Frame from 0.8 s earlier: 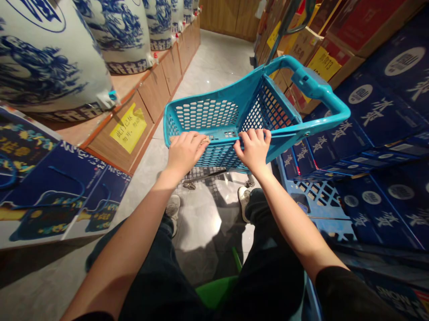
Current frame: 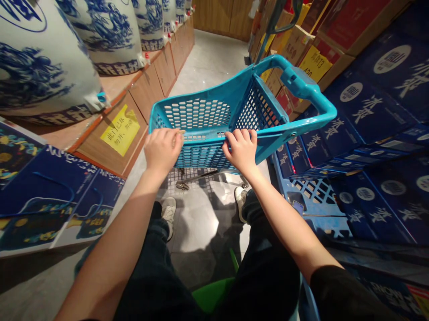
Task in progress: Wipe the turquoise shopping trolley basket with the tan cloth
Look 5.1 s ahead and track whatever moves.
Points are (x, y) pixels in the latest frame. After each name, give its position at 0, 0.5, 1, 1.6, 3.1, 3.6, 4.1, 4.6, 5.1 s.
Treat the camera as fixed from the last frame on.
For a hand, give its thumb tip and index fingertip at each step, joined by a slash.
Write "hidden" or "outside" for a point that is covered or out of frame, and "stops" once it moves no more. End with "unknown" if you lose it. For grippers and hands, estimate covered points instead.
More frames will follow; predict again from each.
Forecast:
tan cloth: (180, 136) (187, 139) (197, 140) (201, 139) (188, 137) (143, 110) (173, 133) (185, 143) (181, 140)
left hand: (179, 135)/(182, 134) (187, 141)/(189, 137) (196, 146)/(198, 139) (198, 145)/(203, 137) (185, 142)/(189, 137) (151, 112)/(144, 102) (167, 141)/(171, 125) (180, 149)/(188, 138) (180, 147)/(186, 133)

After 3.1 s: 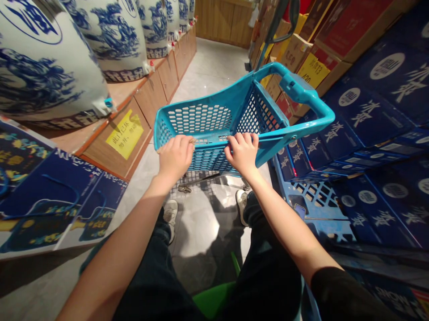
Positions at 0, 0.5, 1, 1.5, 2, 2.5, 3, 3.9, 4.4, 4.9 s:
tan cloth: (190, 141) (149, 115) (176, 137) (187, 146) (184, 144) (188, 143) (176, 138) (181, 141) (183, 137) (179, 138)
left hand: (188, 145)/(191, 141) (156, 117)/(150, 107) (171, 145)/(175, 129) (183, 152)/(191, 141) (184, 150)/(189, 136) (184, 144)/(189, 140) (174, 139)/(174, 130) (176, 143)/(178, 131) (177, 147)/(183, 132) (180, 145)/(179, 131)

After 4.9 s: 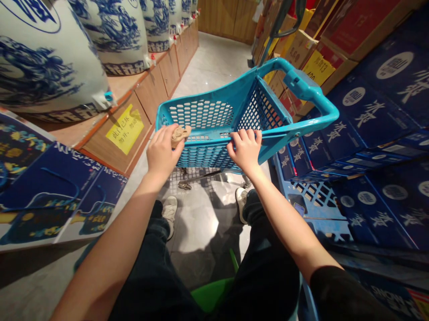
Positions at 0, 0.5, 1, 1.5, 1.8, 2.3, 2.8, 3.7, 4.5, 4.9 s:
tan cloth: (180, 135) (166, 131) (180, 133) (192, 136) (202, 141) (200, 141) (198, 139) (191, 138) (174, 134) (190, 134)
left hand: (181, 142)/(180, 128) (164, 138)/(168, 128) (177, 139)/(179, 128) (187, 143)/(191, 131) (195, 150)/(203, 137) (192, 149)/(199, 138) (191, 147)/(198, 135) (183, 145)/(189, 134) (170, 140)/(175, 130) (184, 142)/(188, 131)

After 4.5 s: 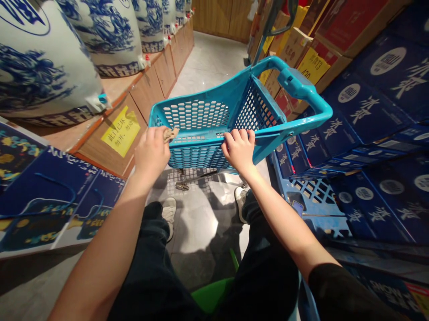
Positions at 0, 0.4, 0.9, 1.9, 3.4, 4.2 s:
tan cloth: (170, 135) (187, 135) (190, 136) (191, 137) (183, 136) (200, 142)
left hand: (166, 141)/(171, 131) (180, 143)/(185, 131) (183, 143)/(189, 131) (185, 143)/(191, 133) (175, 143)/(182, 133) (192, 150)/(203, 140)

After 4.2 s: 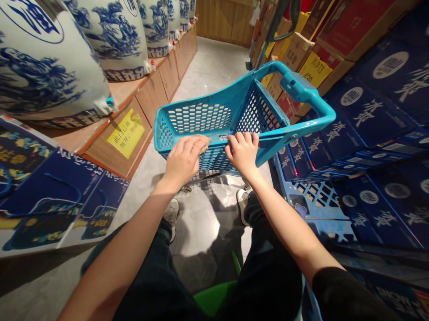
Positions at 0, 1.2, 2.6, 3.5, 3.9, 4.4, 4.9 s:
tan cloth: (204, 144) (198, 140) (195, 136) (199, 134) (203, 135) (204, 134) (206, 137)
left hand: (196, 152)/(207, 142) (190, 149)/(199, 135) (192, 145)/(198, 131) (195, 142)/(202, 129) (198, 145)/(204, 132) (198, 147)/(206, 130) (201, 152)/(210, 135)
right hand: (228, 143)/(227, 142) (231, 143)/(229, 140) (232, 139)/(229, 132) (226, 139)/(223, 130) stops

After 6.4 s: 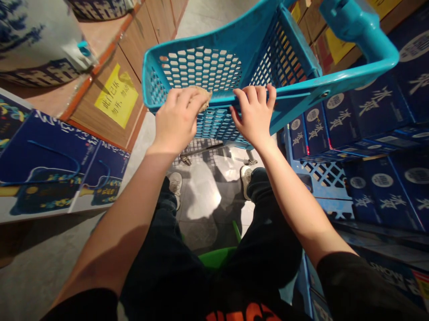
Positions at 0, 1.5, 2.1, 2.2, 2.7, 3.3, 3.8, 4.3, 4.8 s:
left hand: (202, 127)/(214, 95) (190, 119)/(202, 91) (199, 131)/(205, 88) (202, 127)/(210, 90) (203, 125)/(212, 95) (202, 123)/(216, 99) (201, 127)/(210, 95) (203, 125)/(214, 97) (195, 120)/(203, 89)

